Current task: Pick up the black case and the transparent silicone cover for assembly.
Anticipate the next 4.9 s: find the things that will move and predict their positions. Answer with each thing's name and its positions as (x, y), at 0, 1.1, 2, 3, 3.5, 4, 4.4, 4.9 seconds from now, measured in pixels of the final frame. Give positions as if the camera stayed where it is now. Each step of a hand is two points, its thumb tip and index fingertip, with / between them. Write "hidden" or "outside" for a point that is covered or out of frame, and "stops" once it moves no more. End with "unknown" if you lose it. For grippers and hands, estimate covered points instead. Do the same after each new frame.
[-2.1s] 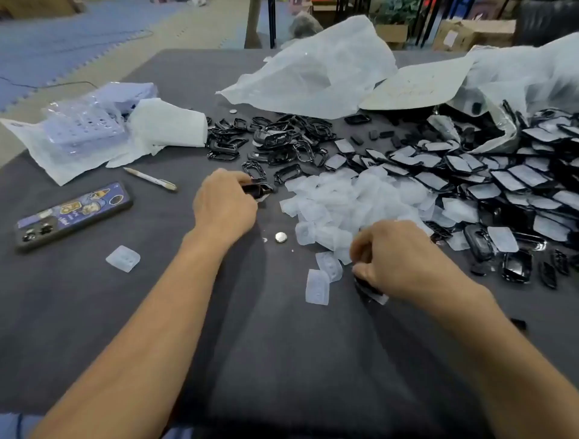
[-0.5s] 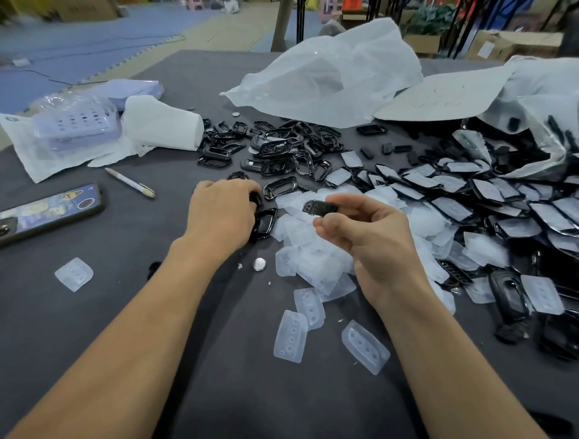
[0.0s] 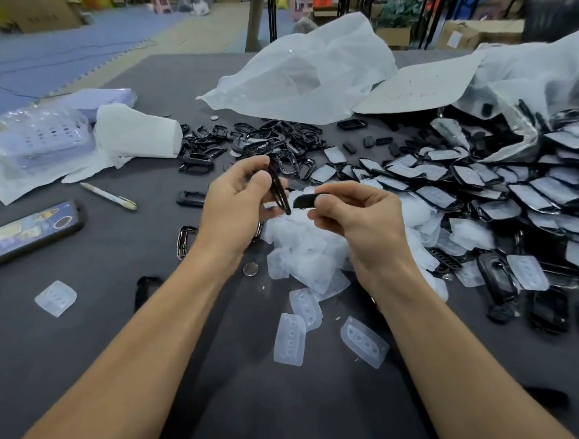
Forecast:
black key case frame: (278, 189) (304, 221) (302, 214) (308, 206) (311, 212) (313, 222) (314, 216) (317, 212)
small black insert: (306, 201) (319, 203) (313, 210) (313, 211) (312, 215) (313, 222) (314, 216) (317, 212)
left hand: (261, 174)/(271, 163) (297, 200)/(301, 195) (301, 212)/(296, 189) (309, 208)/(307, 187) (309, 213)/(308, 185) (308, 227)/(317, 203) (305, 215)/(310, 206) (306, 218)/(303, 203)
right hand: (315, 204)/(315, 192) (324, 206)/(323, 197) (324, 207)/(319, 199) (317, 213)/(318, 214) (314, 208)/(309, 207) (318, 217)/(308, 207) (320, 210)/(321, 199) (322, 213)/(321, 198)

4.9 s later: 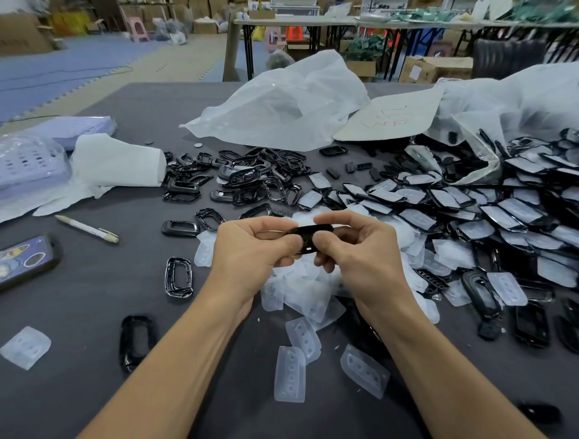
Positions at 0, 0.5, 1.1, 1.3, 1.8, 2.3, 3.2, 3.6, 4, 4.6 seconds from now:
black key case frame: (309, 238) (301, 241) (276, 235) (268, 231) (258, 237) (257, 222) (246, 223) (268, 228) (278, 237) (298, 237)
small black insert: (309, 238) (301, 241) (276, 235) (268, 231) (258, 237) hidden hidden hidden hidden hidden
transparent silicone cover: hidden hidden hidden hidden (305, 244) (307, 210) (319, 220) (305, 221) (311, 221) (301, 241)
left hand: (298, 244)/(296, 230) (301, 241)/(313, 236) (274, 237)/(282, 217) (268, 232)/(273, 215) (255, 239)/(264, 224) (266, 234)/(277, 221) (275, 215)/(268, 204) (299, 231)/(299, 235) (282, 200)/(298, 213) (291, 232)/(313, 233)
right hand: (314, 239)/(313, 224) (340, 222)/(334, 209) (333, 235)/(338, 209) (297, 250)/(297, 220) (304, 237)/(298, 241) (317, 208)/(314, 214) (322, 218)/(322, 211) (308, 230)/(310, 224) (319, 217)/(324, 210) (301, 225)/(304, 221)

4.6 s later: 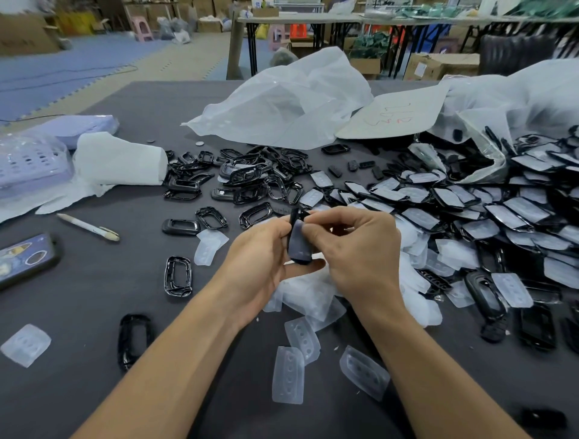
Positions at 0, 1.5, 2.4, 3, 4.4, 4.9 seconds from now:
transparent silicone cover: (300, 241) (301, 223) (297, 228) (301, 233) (301, 239) (305, 233)
left hand: (291, 231)/(313, 233) (294, 229)/(295, 221) (285, 225)/(286, 221) (292, 231)/(297, 223) (294, 226)/(302, 221) (291, 238)/(302, 234)
right hand: (301, 225)/(304, 220) (304, 226)/(307, 219) (309, 228)/(303, 220) (312, 228)/(304, 223) (311, 231)/(306, 232) (320, 241)/(305, 222)

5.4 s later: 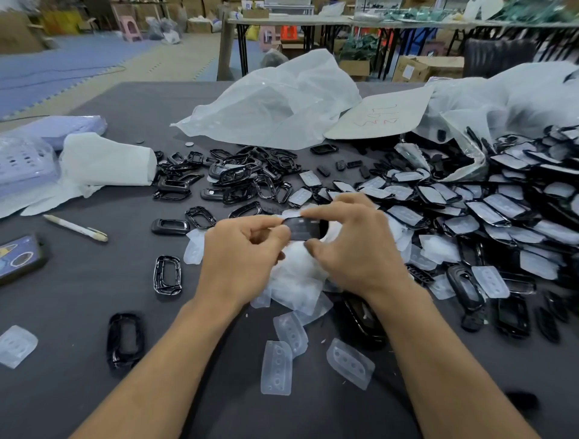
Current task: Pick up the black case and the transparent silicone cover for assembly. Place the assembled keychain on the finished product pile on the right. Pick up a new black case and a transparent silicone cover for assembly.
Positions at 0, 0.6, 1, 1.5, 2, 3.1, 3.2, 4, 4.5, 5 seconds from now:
black key case frame: (246, 210) (246, 210) (246, 210) (256, 224) (238, 206) (278, 212) (277, 210) (290, 217) (287, 229) (268, 218)
small black insert: hidden (272, 210) (272, 210) (272, 210) (266, 207) (299, 200) (293, 205) (296, 215) (292, 229) (275, 221)
left hand: (282, 230)/(287, 225) (243, 235)/(248, 211) (239, 229)/(236, 204) (241, 212)/(246, 192) (233, 213)/(243, 214) (274, 220)/(283, 215) (279, 222)/(286, 215) (291, 232)/(300, 210) (286, 220)/(290, 215) (272, 214)/(283, 214)
right hand: (309, 241)/(305, 206) (301, 234)/(313, 202) (312, 231)/(307, 226) (291, 230)/(296, 232) (274, 204)/(269, 201) (302, 211)/(308, 200) (298, 215)/(304, 203) (296, 213)/(300, 209) (291, 236)/(298, 224) (278, 226)/(279, 222)

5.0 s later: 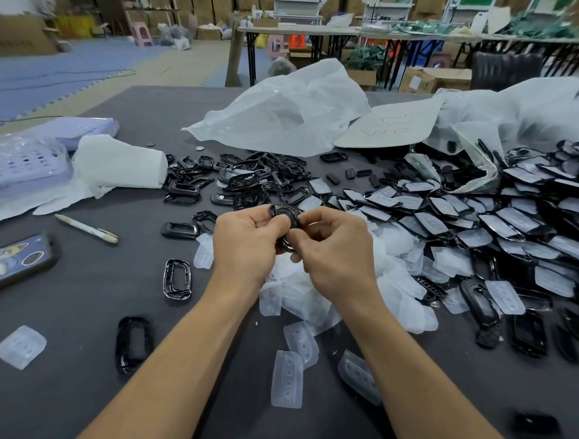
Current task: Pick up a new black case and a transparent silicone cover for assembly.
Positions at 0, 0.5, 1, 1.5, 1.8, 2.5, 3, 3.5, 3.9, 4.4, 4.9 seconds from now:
black key case frame: (285, 226) (226, 214) (248, 216) (283, 227) (297, 227) (306, 228) (310, 223) stops
small black insert: (286, 228) (227, 215) (249, 217) (283, 228) hidden hidden hidden hidden hidden hidden hidden
transparent silicone cover: hidden hidden (300, 225) (301, 213) (299, 223) (305, 220) (309, 214) (308, 224) stops
left hand: (283, 221)/(294, 222) (221, 209)/(224, 209) (250, 215)/(254, 210) (285, 229)/(288, 215) (297, 221)/(307, 216) (299, 229)/(304, 219) (303, 219)/(318, 205) (296, 222)/(307, 218) (293, 222)/(300, 217) (295, 226)/(304, 223) (292, 239)/(314, 225)
right hand: (289, 234)/(291, 230) (274, 251)/(275, 226) (304, 215)/(296, 220) (299, 217)/(305, 218) (295, 219)/(299, 225) (305, 212)/(312, 226) (307, 204)/(318, 228) (309, 225)/(314, 221) (316, 224)/(316, 218) (324, 216)/(316, 208) (326, 214)/(318, 209)

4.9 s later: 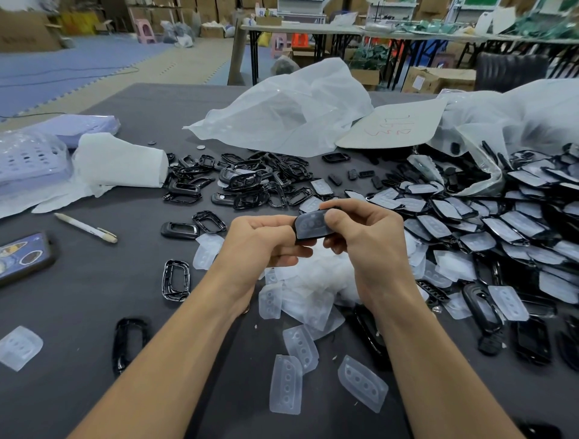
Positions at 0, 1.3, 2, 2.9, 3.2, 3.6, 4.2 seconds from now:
black key case frame: (315, 224) (308, 238) (310, 229) (313, 233) (316, 234) (307, 229) (309, 230)
transparent silicone cover: (313, 224) (307, 238) (308, 230) (312, 234) (314, 235) (306, 231) (308, 231)
left hand: (293, 241)/(314, 227) (300, 226)/(312, 222) (295, 247)/(308, 234) (299, 249)/(315, 245) (308, 235)/(318, 231) (296, 224)/(311, 222) (300, 240)/(308, 235)
right hand: (327, 216)/(319, 211) (313, 222)/(308, 226) (319, 234)/(309, 213) (316, 217)/(312, 220) (320, 220)/(314, 226) (314, 226)/(309, 214) (323, 230)/(315, 209)

